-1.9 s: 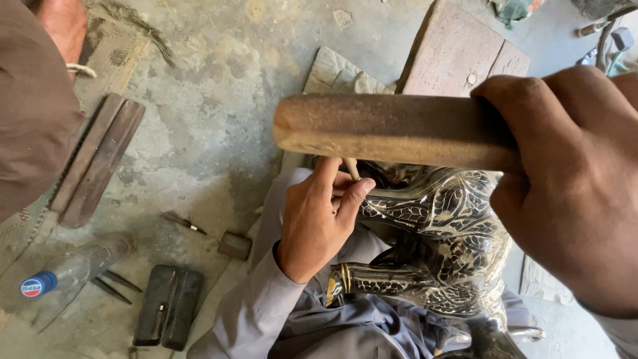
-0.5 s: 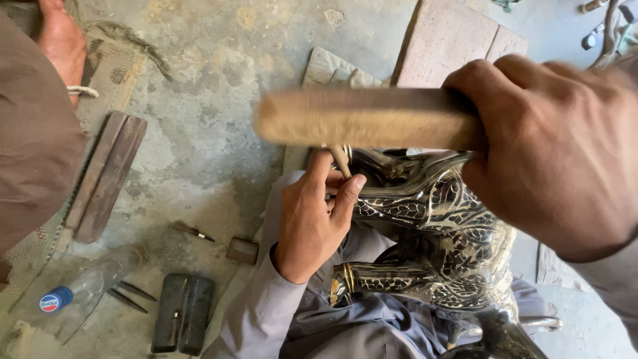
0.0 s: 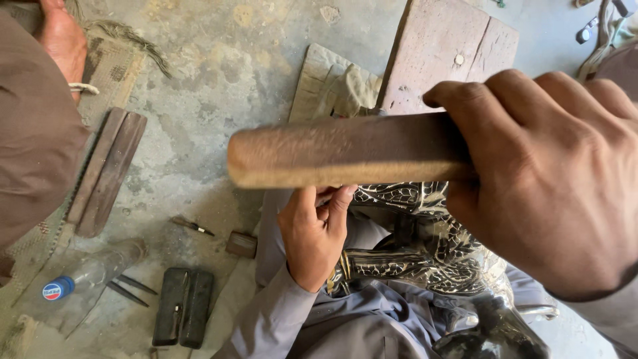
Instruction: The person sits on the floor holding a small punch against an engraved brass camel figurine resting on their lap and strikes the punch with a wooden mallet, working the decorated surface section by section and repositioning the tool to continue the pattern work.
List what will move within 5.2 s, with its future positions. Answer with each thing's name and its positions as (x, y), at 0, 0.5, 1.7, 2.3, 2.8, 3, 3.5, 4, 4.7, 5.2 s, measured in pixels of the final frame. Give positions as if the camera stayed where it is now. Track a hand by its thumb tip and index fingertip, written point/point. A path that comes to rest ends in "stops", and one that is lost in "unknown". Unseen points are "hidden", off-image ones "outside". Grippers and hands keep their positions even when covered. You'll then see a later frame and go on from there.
wooden mallet: (419, 148) (443, 136) (593, 255) (579, 238) outside outside (630, 214) (621, 244) outside (604, 252)
small engraving punch: (324, 194) (332, 177) (347, 180) (450, 189) (442, 183) (435, 180) (439, 189) (441, 197) (448, 196) (447, 197)
left hand: (351, 185)/(338, 180) (352, 180)/(335, 180) (369, 194)/(354, 178) (453, 206)/(457, 183) (447, 199)/(449, 177) (443, 200)/(442, 176) (448, 204)/(444, 187) (445, 208)/(451, 189) (442, 207)/(465, 185) (440, 208)/(462, 186)
right hand: (474, 156)/(449, 103) (422, 112)/(437, 94) (543, 269)/(565, 257) (608, 253)/(602, 212) outside outside outside outside (622, 261)/outside (616, 270)/outside

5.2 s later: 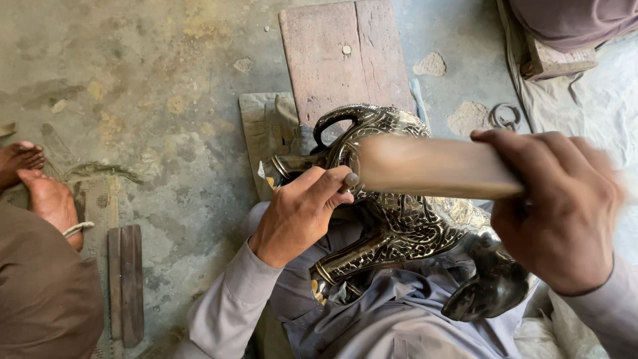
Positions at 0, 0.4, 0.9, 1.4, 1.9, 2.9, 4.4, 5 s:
wooden mallet: (478, 170) (476, 166) (486, 129) (480, 137) (457, 154) (502, 146) (447, 155) (464, 149)
small engraving punch: (348, 183) (343, 180) (336, 182) (342, 183) (340, 189) (346, 187) hidden (333, 189)
left hand: (352, 194)/(350, 170) (349, 190)/(343, 170) (344, 193)/(336, 168) (348, 196)/(342, 172) (347, 193)/(345, 172) (342, 196)/(347, 169) (336, 198)/(331, 173) (338, 196)/(333, 174)
right hand: (502, 178)/(490, 138) (517, 176)/(489, 138) (479, 169)/(473, 120) (506, 162)/(479, 116) (500, 158)/(480, 115) (491, 166)/(483, 124) (483, 160)/(466, 122) (476, 157)/(470, 125)

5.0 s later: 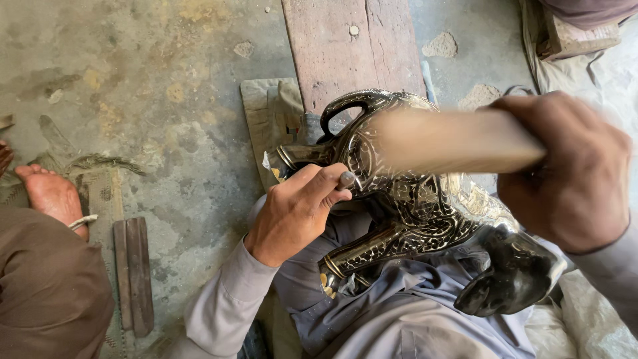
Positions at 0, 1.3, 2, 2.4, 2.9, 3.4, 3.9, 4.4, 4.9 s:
wooden mallet: (488, 141) (504, 155) (507, 150) (473, 162) (494, 123) (459, 151) (510, 108) (522, 57) (477, 86)
small engraving punch: (344, 183) (318, 179) (343, 184) (330, 178) (326, 173) (328, 177) (342, 144) stops
left hand: (349, 191)/(344, 168) (332, 185)/(317, 172) (339, 193)/(342, 167) (336, 186)/(333, 167) (334, 190)/(325, 159) (337, 188)/(329, 159) (354, 168)/(339, 136) (355, 170)/(339, 142) (355, 171)/(344, 140)
right hand: (501, 149)/(497, 113) (539, 168)/(517, 124) (516, 173)/(499, 133) (512, 177)/(493, 133) (478, 145)/(484, 98) (496, 154)/(481, 120) (543, 124)/(524, 90) (474, 112)/(474, 63) (488, 115)/(487, 59)

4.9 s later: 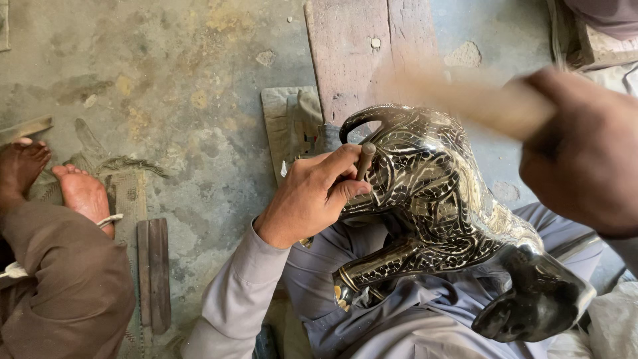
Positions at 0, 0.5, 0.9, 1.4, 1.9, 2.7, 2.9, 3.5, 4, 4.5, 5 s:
wooden mallet: (503, 108) (513, 149) (579, 98) (518, 143) (637, 314) (630, 313) (630, 311) (549, 159) (499, 147) (513, 135) (490, 102)
small engraving punch: (364, 164) (366, 169) (371, 159) (373, 164) (226, 282) (302, 313) (310, 309) (329, 297) (322, 288) stops
left hand: (373, 188)/(363, 157) (375, 190)/(367, 159) (378, 184)/(369, 146) (375, 184)/(372, 157) (248, 277)/(229, 271) (329, 312)/(302, 298) (336, 309)/(308, 295) (350, 301)/(332, 287) (345, 291)/(329, 284) stops
right hand: (514, 138)/(514, 82) (558, 160)/(539, 118) (535, 151)/(528, 105) (561, 173)/(551, 131) (629, 267)/outside (601, 291)/(605, 291) (600, 291)/(603, 288) (515, 150)/(497, 150) (518, 131)/(492, 113) (519, 145)/(510, 118) (455, 121)/(453, 106)

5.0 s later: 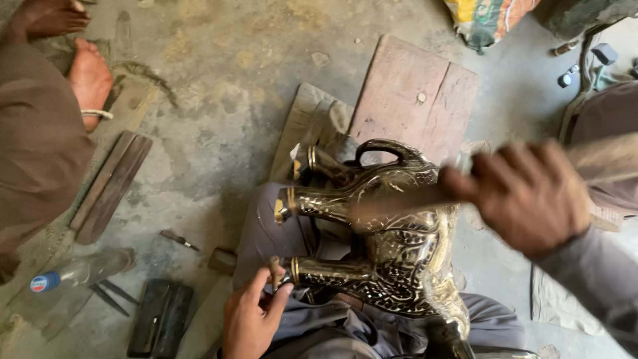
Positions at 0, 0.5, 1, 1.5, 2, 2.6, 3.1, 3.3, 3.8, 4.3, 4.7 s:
wooden mallet: (493, 183) (382, 135) (498, 293) (494, 319) (547, 334) outside (566, 353) (563, 358) outside (538, 358) outside
small engraving punch: (275, 273) (268, 271) (267, 272) (271, 272) (255, 273) (443, 242) (397, 221) (391, 239) (451, 283) (516, 329) (525, 331)
left hand: (290, 285)/(279, 269) (283, 283)/(273, 271) (286, 286)/(276, 274) (291, 285)/(279, 273) (283, 280)/(257, 259) (456, 257)/(451, 221) (414, 233)/(397, 206) (409, 251)/(392, 219) (460, 298)/(460, 271) (508, 339)/(525, 320) (516, 341)/(530, 325)
right hand: (459, 185)/(464, 172) (358, 156)/(337, 154) (480, 274)/(464, 264) (505, 302)/(500, 287) (524, 346)/(545, 340) outside (532, 354)/(546, 356) (528, 357)/outside outside/(548, 357) outside/(559, 355) outside/(563, 356)

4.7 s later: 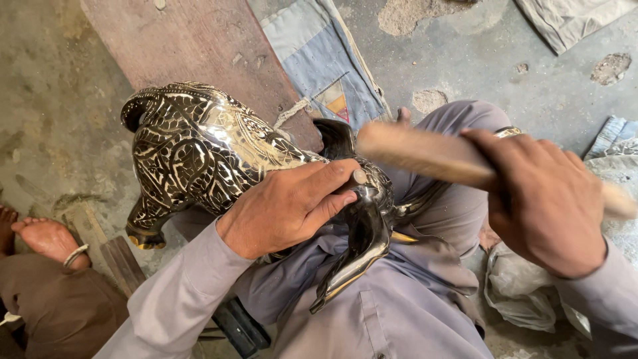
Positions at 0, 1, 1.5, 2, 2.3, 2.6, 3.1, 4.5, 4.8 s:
wooden mallet: (483, 167) (504, 131) (497, 152) (471, 168) (495, 136) (428, 141) (408, 157) (317, 304) (338, 245)
small engraving punch: (355, 178) (349, 173) (350, 174) (346, 183) (290, 201) (288, 202) hidden (269, 244) (268, 244)
left hand: (352, 198)/(357, 167) (350, 196)/(355, 156) (351, 196)/(358, 155) (344, 197)/(340, 168) (314, 200)/(295, 192) (310, 202)/(292, 192) (306, 205)/(292, 180) (304, 220)/(283, 205) (306, 226)/(283, 214)
right hand: (492, 186)/(475, 137) (495, 185)/(493, 136) (494, 187)/(492, 136) (512, 183)/(500, 134) (518, 156)/(507, 97) (494, 168)/(437, 112) (475, 183)/(423, 121) (347, 265)/(305, 192) (385, 246)/(321, 194)

